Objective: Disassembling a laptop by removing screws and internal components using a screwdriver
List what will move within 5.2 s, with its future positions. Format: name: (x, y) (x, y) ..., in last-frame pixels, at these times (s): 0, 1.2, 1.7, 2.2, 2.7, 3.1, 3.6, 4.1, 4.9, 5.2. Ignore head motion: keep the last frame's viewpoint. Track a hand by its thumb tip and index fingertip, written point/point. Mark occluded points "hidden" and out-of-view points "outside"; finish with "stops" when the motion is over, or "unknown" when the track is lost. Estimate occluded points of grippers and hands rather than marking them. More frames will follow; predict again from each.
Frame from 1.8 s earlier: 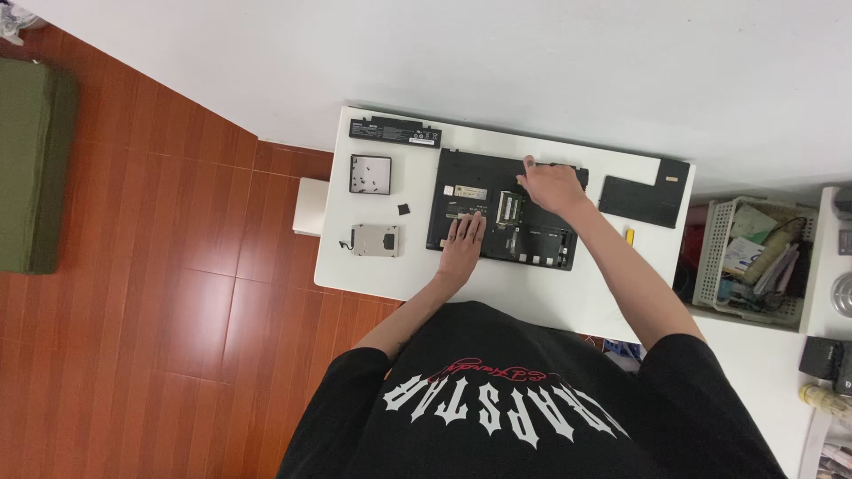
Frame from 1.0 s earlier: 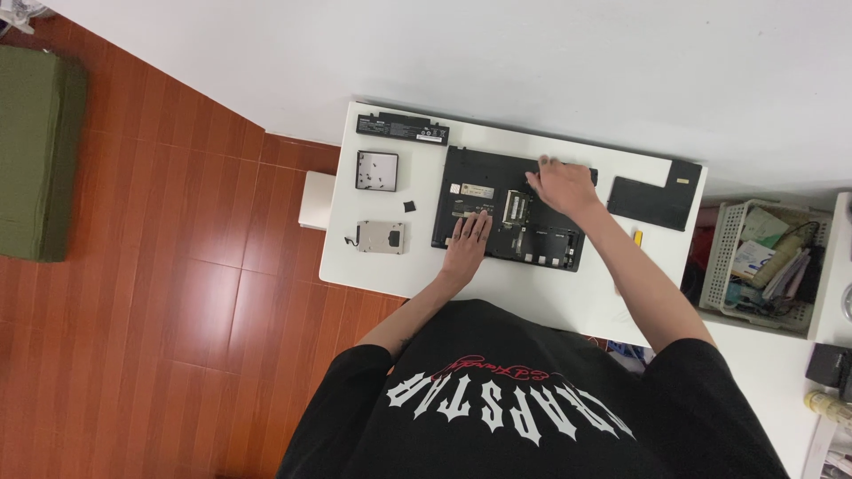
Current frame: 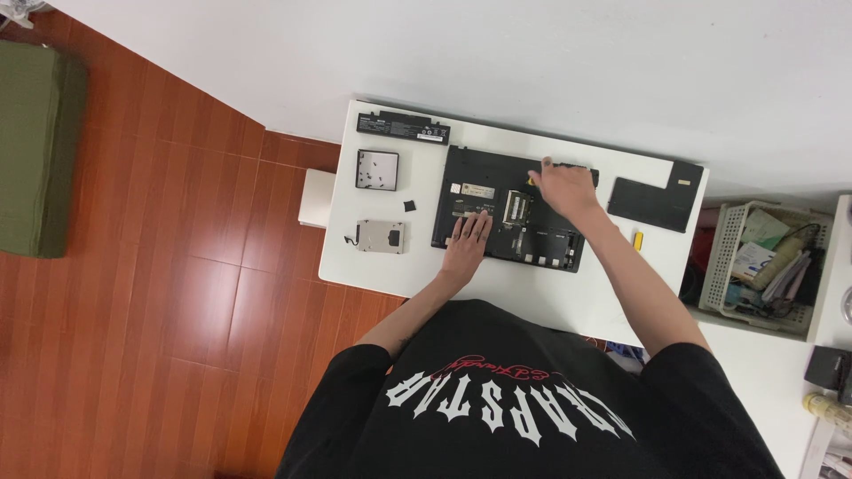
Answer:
red and yellow screwdriver: (532, 180) (533, 179) (532, 182) (530, 200) (517, 231) (516, 240) (521, 242) (524, 242) (523, 240) (518, 232)
left hand: (480, 255)/(490, 219) (481, 255)/(491, 219) (479, 251)/(490, 218) (503, 224)/(494, 203) (497, 234)/(497, 230) (491, 249)/(490, 245) (494, 249)/(492, 246) (497, 252)/(497, 247) (496, 253)/(495, 248) (490, 240)/(492, 236)
right hand: (537, 179)/(550, 168) (535, 186)/(540, 163) (531, 181)/(540, 179) (533, 192)/(539, 194) (525, 226)/(528, 225) (522, 235)/(523, 234) (532, 234)/(529, 236) (536, 241)/(532, 236) (533, 241)/(531, 231) (528, 229)/(524, 227)

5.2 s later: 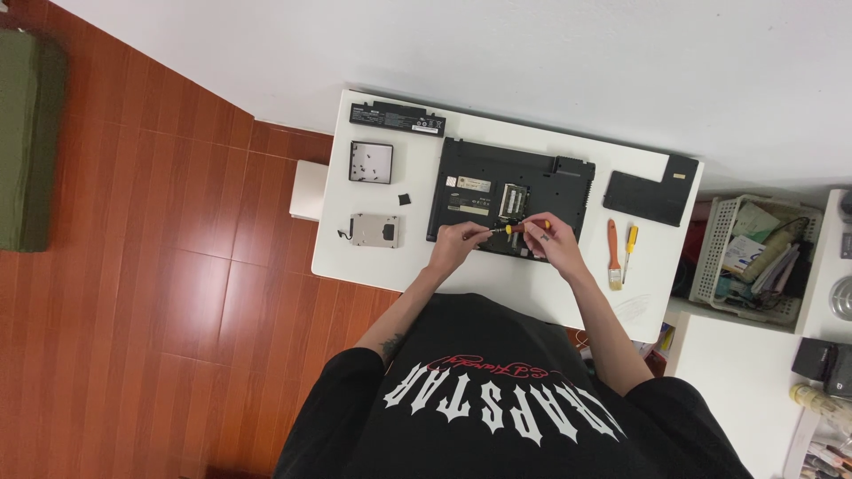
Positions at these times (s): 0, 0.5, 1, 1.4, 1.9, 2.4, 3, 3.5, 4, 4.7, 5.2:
red and yellow screwdriver: (516, 228) (514, 172) (497, 164) (492, 162) (490, 159) (489, 162) stops
left hand: (488, 236)/(489, 231) (472, 219)/(463, 205) (455, 225)/(447, 216) (453, 223)/(446, 216) (453, 223)/(446, 216) (453, 223)/(447, 217) (448, 220)/(447, 217) (455, 214)/(452, 209) (485, 175)/(478, 161) (438, 244)/(423, 227) (443, 245)/(425, 229)
right hand: (527, 225)/(523, 222) (517, 169)/(520, 167) (496, 166)/(500, 161) (492, 163)/(496, 159) (487, 159)/(494, 157) (490, 158)/(501, 146) (487, 160)/(490, 146) stops

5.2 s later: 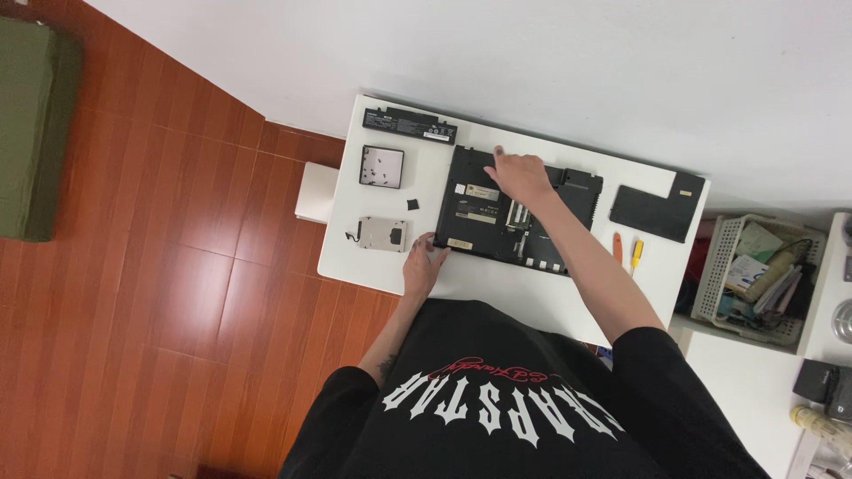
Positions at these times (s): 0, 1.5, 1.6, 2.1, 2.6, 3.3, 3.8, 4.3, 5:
left hand: (449, 251)/(433, 234) (448, 248)/(432, 231) (446, 244)/(429, 228) (403, 183)/(349, 166) (379, 181)/(371, 175) (375, 176)/(371, 173) (365, 174)/(364, 170) (396, 193)/(357, 161) (366, 180)/(356, 156)
right hand: (491, 169)/(501, 155) (499, 162)/(511, 155) (499, 170)/(505, 160) (495, 173)/(501, 157) (504, 170)/(514, 160) (498, 171)/(510, 160) (503, 177)/(509, 166) (492, 175)/(498, 168) (503, 180)/(514, 167)

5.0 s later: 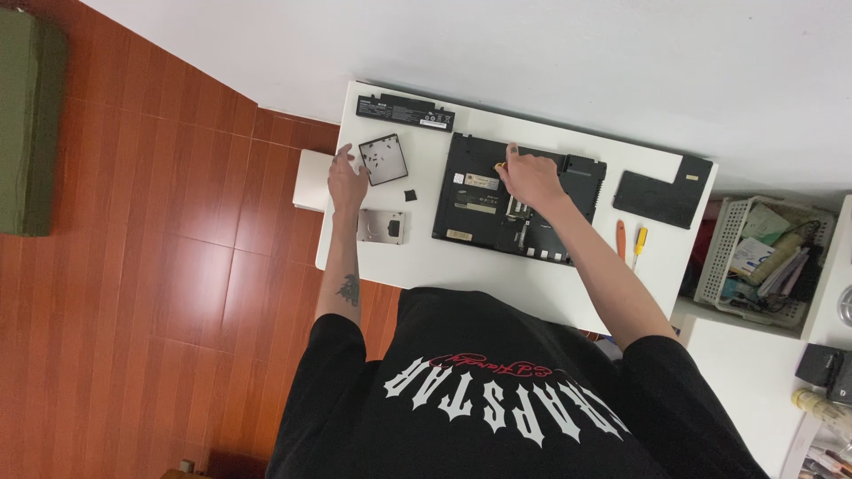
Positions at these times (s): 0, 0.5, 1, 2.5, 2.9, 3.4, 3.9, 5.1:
red and yellow screwdriver: (503, 166) (507, 168) (520, 190) (554, 231) (559, 240) (561, 248) (569, 254) (571, 189)
left hand: (361, 170)/(349, 146) (361, 160)/(364, 156) (356, 158)/(362, 160) (479, 205)/(469, 190) (493, 217)/(494, 213) (511, 234)/(516, 226) (518, 244)/(526, 242) (464, 219)/(463, 203)
right hand: (503, 169)/(514, 155) (502, 167)/(515, 164) (511, 189)/(525, 194) (574, 227)/(563, 230) (578, 242)/(576, 236) (579, 252)/(579, 245) (588, 257)/(587, 248) (574, 196)/(579, 186)

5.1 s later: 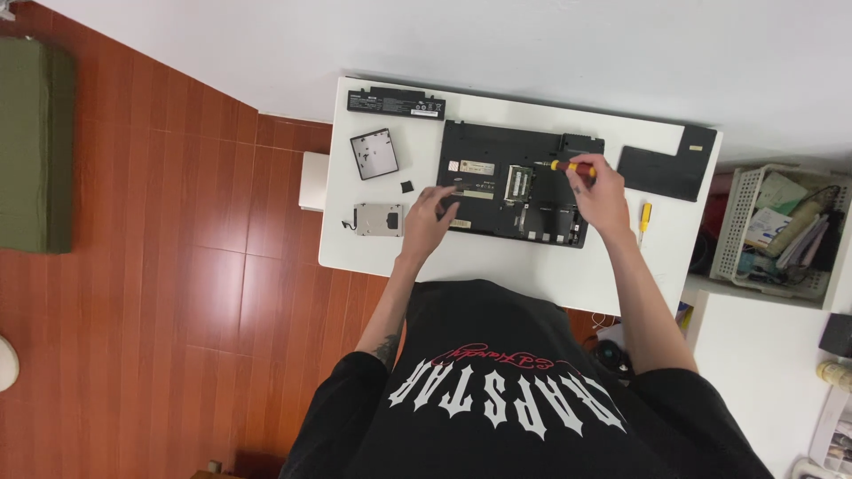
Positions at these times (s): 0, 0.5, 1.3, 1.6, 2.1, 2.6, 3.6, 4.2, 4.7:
red and yellow screwdriver: (564, 166) (545, 156) (531, 152) stops
left hand: (457, 205)/(455, 188) (434, 229)/(426, 213) stops
right hand: (568, 174)/(573, 163) (544, 162)/(547, 154) (535, 142)/(549, 138) (532, 149)/(542, 133) (529, 148)/(543, 129) (530, 153)/(540, 143) (528, 155)/(536, 141) (531, 151)/(543, 143) (537, 154)/(548, 142)

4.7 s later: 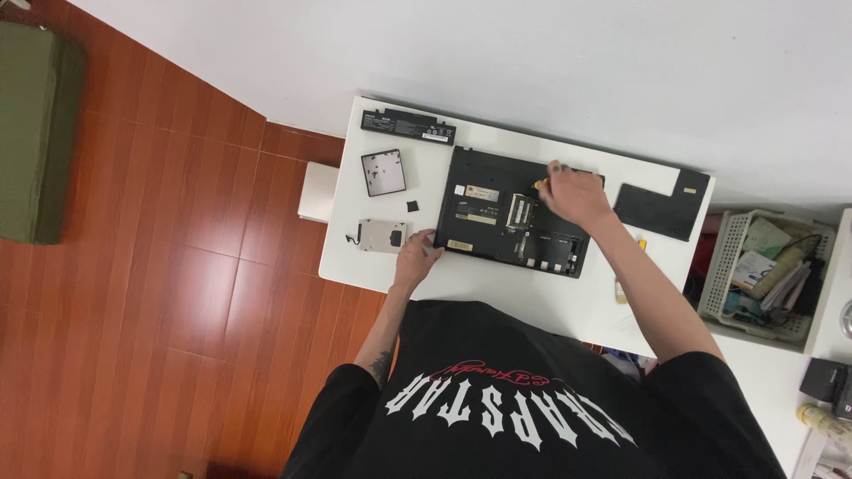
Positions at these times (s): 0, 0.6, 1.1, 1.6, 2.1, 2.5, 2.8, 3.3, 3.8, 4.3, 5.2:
red and yellow screwdriver: (542, 184) (538, 185) (538, 184) (538, 180) (538, 184) (539, 184) (542, 183) (538, 185) (541, 183) (540, 184) (533, 240)
left hand: (442, 252)/(434, 233) (443, 252)/(434, 233) (443, 252)/(434, 232) (443, 251)/(434, 232) (443, 252)/(435, 233) (443, 252)/(434, 233) (443, 252)/(435, 232) (443, 252)/(435, 233) (443, 252)/(434, 232) (442, 252)/(434, 232) (423, 214)/(416, 205)
right hand: (544, 186)/(555, 176) (541, 190)/(548, 182) (541, 187)/(551, 178) (537, 182)/(552, 182) (543, 191)/(546, 175) (545, 190)/(548, 180) (541, 190)/(553, 181) (543, 192)/(545, 183) (541, 182)/(554, 175) (543, 180)/(560, 179) (541, 234)/(538, 244)

